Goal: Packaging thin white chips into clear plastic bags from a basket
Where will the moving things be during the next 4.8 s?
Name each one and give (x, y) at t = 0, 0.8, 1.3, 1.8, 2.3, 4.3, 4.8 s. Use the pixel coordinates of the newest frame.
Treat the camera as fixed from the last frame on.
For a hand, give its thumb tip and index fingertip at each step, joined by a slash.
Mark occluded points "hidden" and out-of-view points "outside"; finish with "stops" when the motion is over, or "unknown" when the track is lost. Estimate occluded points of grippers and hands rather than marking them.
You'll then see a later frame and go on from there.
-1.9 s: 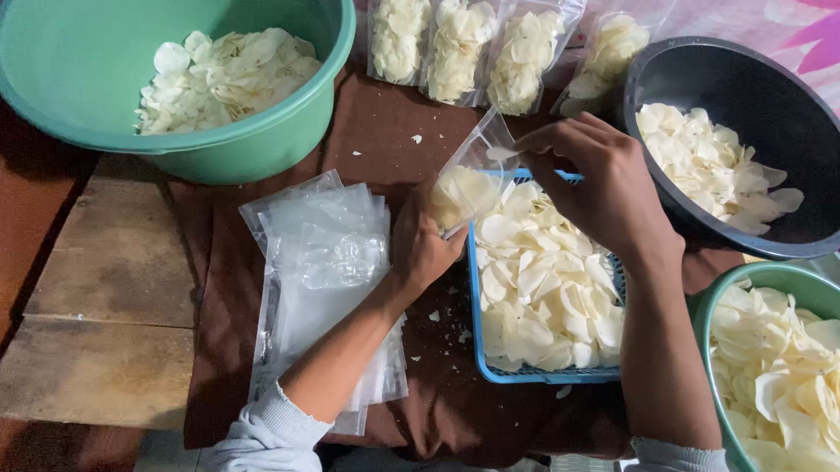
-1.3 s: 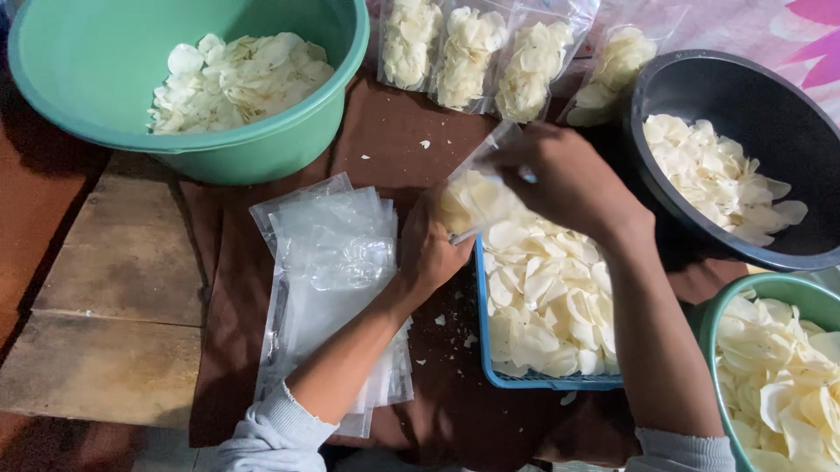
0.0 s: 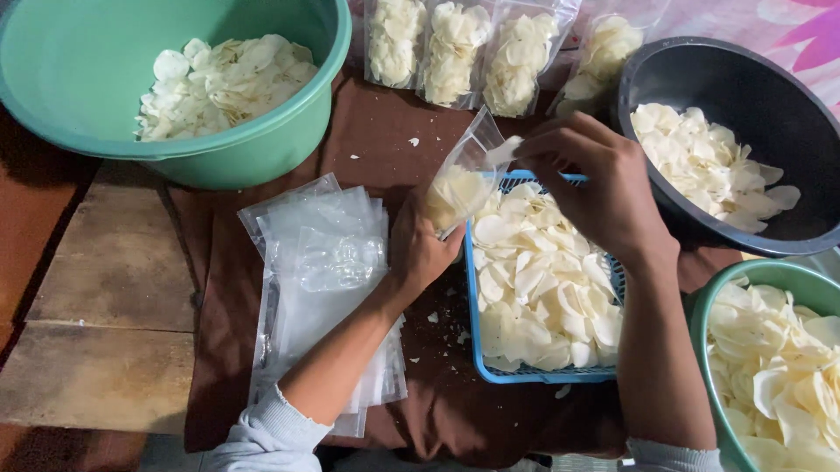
clear plastic bag partly filled with chips: (465, 180) (463, 177) (455, 179) (461, 182) (447, 170) (475, 211) (460, 171)
thin white chip: hidden hidden hidden (510, 216) (517, 147) hidden hidden
left hand: (465, 216)/(435, 183) (459, 215)/(428, 179) (464, 214)/(429, 180) (465, 221)/(430, 181) (460, 211)/(425, 186) (481, 259)/(446, 218) (476, 221)/(430, 181)
right hand: (529, 158)/(523, 156) (532, 169)/(525, 156) (485, 243)/(493, 219) (526, 213)/(524, 206) (544, 150)/(537, 136) unknown

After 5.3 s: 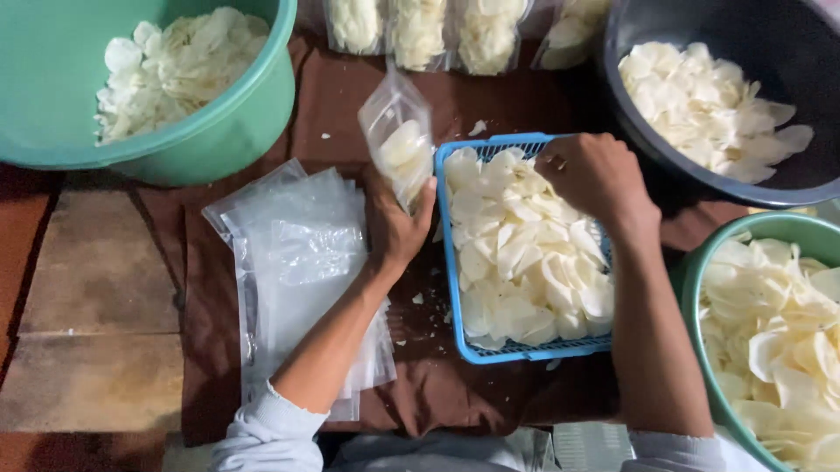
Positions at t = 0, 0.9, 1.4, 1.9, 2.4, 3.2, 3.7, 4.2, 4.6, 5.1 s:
clear plastic bag partly filled with chips: (399, 140) (427, 146) (431, 160) (432, 163) (430, 166) (423, 148) (426, 148) stops
thin white chip: hidden (491, 93) (460, 135) hidden hidden hidden hidden hidden hidden hidden
right hand: (544, 171)/(544, 166) (512, 92)/(506, 84) (475, 126)/(468, 117) (462, 138)/(461, 138) (454, 154)/(450, 144) (482, 199)/(475, 177) (483, 148)/(485, 124) (467, 132)/(472, 124) (497, 156)/(494, 150) (489, 182)/(483, 173)

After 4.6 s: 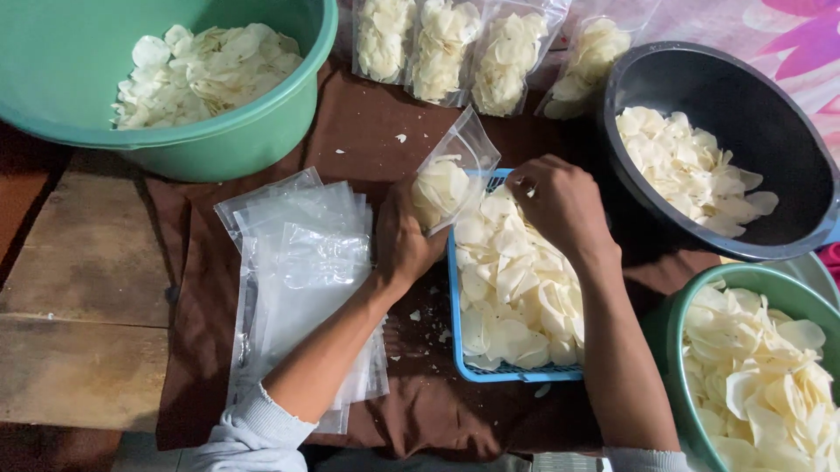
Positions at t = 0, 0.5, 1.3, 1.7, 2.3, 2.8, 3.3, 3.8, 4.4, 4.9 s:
clear plastic bag partly filled with chips: (451, 177) (453, 178) (457, 186) (444, 178) (450, 178) (456, 181) (462, 189) (461, 195) stops
thin white chip: hidden hidden hidden hidden hidden (532, 144) (465, 192) (463, 195) hidden hidden
right hand: (515, 189)/(513, 184) (504, 213)/(498, 204) (504, 165)/(505, 166) (512, 188)/(509, 186) (476, 229)/(483, 219) (555, 149)/(560, 131) (510, 181)/(502, 176) (502, 209)/(502, 197) (497, 184)/(492, 180) (487, 199)/(495, 211)

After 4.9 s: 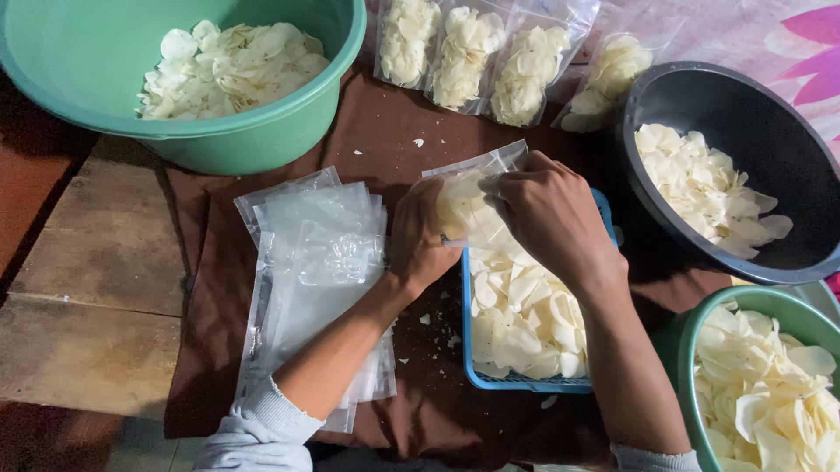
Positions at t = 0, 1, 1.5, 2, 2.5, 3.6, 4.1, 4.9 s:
clear plastic bag partly filled with chips: (470, 197) (462, 179) (459, 172) (465, 176) (467, 177) (471, 175) (470, 175) (468, 182)
right hand: (502, 200)/(510, 212) (513, 224)/(523, 205) (554, 305)/(578, 238) (564, 301)/(558, 248) (551, 285)/(543, 234) (575, 354)/(575, 283) (578, 284)/(580, 253) (526, 233)/(529, 230)

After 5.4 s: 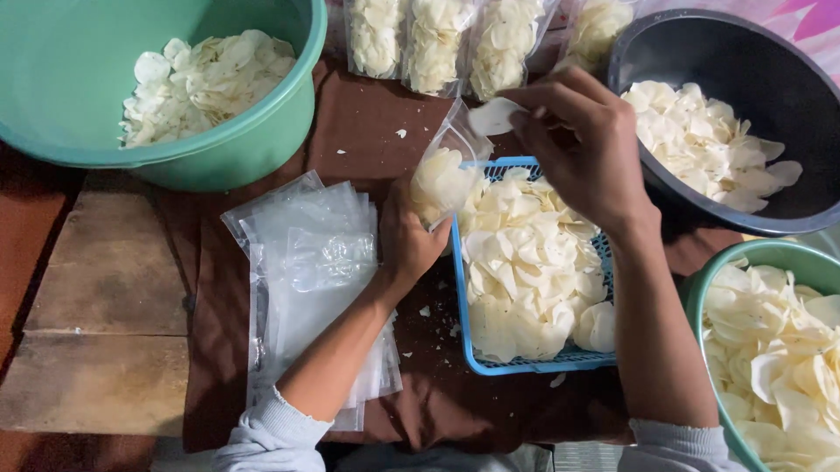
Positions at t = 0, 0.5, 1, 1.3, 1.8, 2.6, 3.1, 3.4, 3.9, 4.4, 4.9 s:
clear plastic bag partly filled with chips: (449, 168) (454, 172) (456, 188) (456, 183) (441, 165) (450, 176) (456, 184) (454, 187) (453, 189) stops
thin white chip: (495, 117) (474, 148) hidden hidden hidden hidden hidden hidden hidden hidden hidden
thin white chip: hidden hidden hidden hidden hidden hidden (482, 180) (460, 193) (459, 199) hidden hidden
right hand: (516, 122)/(508, 107) (493, 145)/(489, 139) (484, 165)/(488, 179) (492, 163)/(478, 166) (522, 209)/(515, 194) (525, 188)/(526, 186) (498, 170)/(505, 159) (485, 195)/(484, 183) (478, 193)/(480, 181) (493, 219)/(485, 211) (474, 215)/(476, 218)

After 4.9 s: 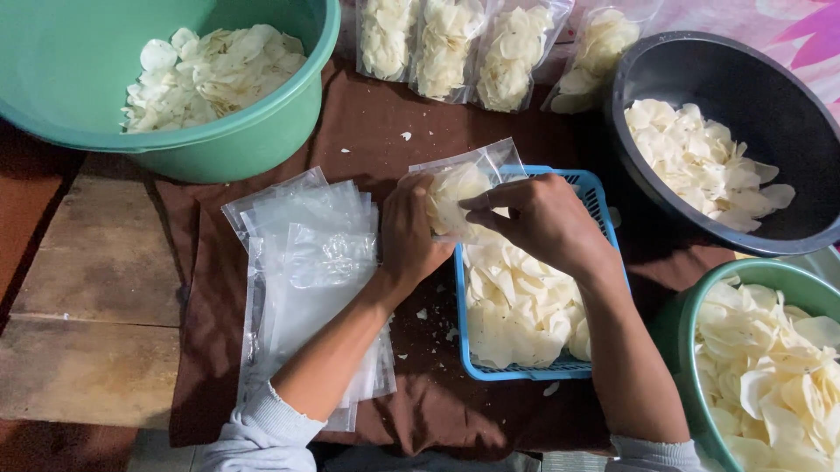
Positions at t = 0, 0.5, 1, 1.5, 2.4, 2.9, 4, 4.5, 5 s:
clear plastic bag partly filled with chips: (463, 193) (463, 195) (440, 168) (456, 179) (464, 196) (449, 172) (456, 176) (459, 180) (466, 191)
thin white chip: hidden hidden hidden (523, 159) (483, 183) hidden hidden hidden hidden
thin white chip: hidden hidden hidden hidden hidden hidden (515, 174) (500, 160) hidden
left hand: (457, 214)/(435, 180) (453, 217)/(437, 176) (460, 206)/(416, 173) (469, 215)/(428, 169) (459, 223)/(440, 173) (462, 208)/(423, 171) (465, 214)/(427, 175) (462, 220)/(431, 174) (456, 222)/(438, 174)
right hand: (480, 214)/(482, 217) (488, 208)/(487, 213) (534, 218)/(521, 201) (538, 156)/(525, 142) (498, 179)/(506, 199) (536, 178)/(524, 169) (530, 170)/(525, 166) (530, 153)/(511, 150) (511, 167)/(502, 176)

